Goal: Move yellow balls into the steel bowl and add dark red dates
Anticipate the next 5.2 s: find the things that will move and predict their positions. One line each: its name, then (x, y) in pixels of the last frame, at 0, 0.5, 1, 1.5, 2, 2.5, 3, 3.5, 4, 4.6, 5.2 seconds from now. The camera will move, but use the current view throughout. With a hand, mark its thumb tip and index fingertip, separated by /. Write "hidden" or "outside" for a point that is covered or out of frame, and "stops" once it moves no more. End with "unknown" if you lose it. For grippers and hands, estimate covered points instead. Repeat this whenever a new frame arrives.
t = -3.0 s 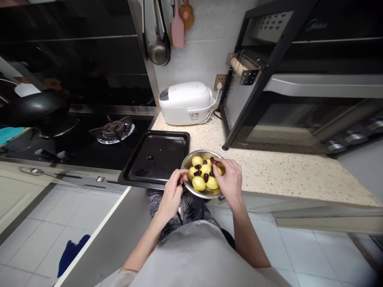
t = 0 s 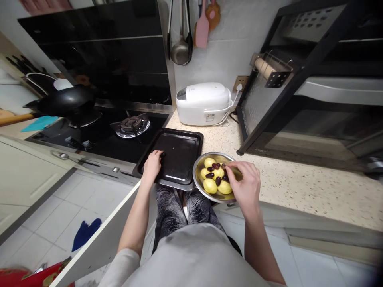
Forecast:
bunch of dark red dates: (216, 172) (216, 172) (216, 172) (216, 172) (216, 172) (216, 172) (216, 172) (225, 178) (224, 178) (224, 178) (225, 171)
dark red date: (162, 155) (170, 154) (216, 178) (214, 176) (215, 178) (215, 178) hidden hidden hidden hidden hidden
left hand: (159, 158)/(164, 152) (170, 157)/(170, 156) (216, 182)/(215, 178) (213, 179)/(213, 177) (214, 181)/(214, 179) (215, 184)/(213, 167) (227, 193)/(236, 164) (233, 190)/(229, 177) (231, 186)/(228, 177) (232, 186)/(230, 180) (238, 175)/(229, 174)
right hand: (229, 167)/(228, 169) (235, 170)/(232, 172) (218, 183)/(220, 183) (222, 181)/(218, 178) (227, 180)/(224, 178) (239, 180)/(235, 178) (242, 181)/(237, 180) (241, 182)/(236, 181) (241, 182)/(235, 181) (241, 182)/(236, 181) (241, 181)/(237, 173)

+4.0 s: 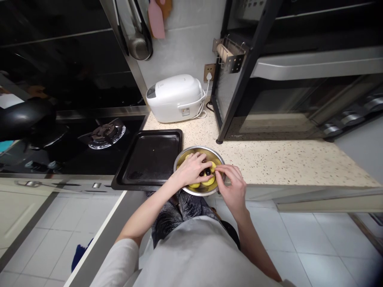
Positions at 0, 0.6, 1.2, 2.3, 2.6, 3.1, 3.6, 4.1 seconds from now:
bunch of dark red dates: (205, 171) (204, 171) (202, 164) (183, 165) (178, 170) (180, 172) (174, 169) (154, 169)
left hand: (213, 177)/(209, 168) (213, 177)/(211, 170) (216, 165)/(208, 166) (189, 153)/(185, 162) (178, 153)/(180, 162) (183, 161)/(187, 161) (177, 161)/(179, 160) (158, 161)/(159, 160)
right hand: (218, 171)/(213, 172) (219, 172)/(214, 172) (218, 171)/(213, 164) (196, 176)/(192, 173) (197, 175)/(194, 174) (195, 166)/(193, 164) (181, 163)/(177, 154) (190, 164)/(186, 162)

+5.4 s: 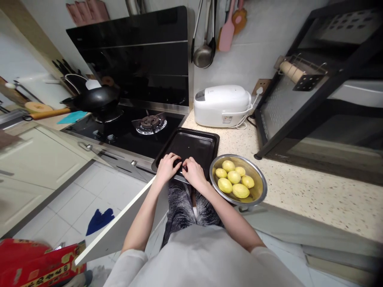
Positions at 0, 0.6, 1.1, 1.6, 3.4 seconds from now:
steel bowl: (238, 180) (238, 180) (237, 180) (237, 180) (195, 142)
pile of yellow balls: (234, 179) (234, 179) (233, 179) (234, 179) (198, 157)
left hand: (180, 163)/(181, 160) (187, 169)/(187, 164) (184, 167)/(183, 167) (181, 164)/(182, 162) unknown
right hand: (184, 169)/(182, 167) (190, 175)/(186, 163) (256, 180)/(266, 175) (251, 184)/(253, 189) (204, 149)/(193, 139)

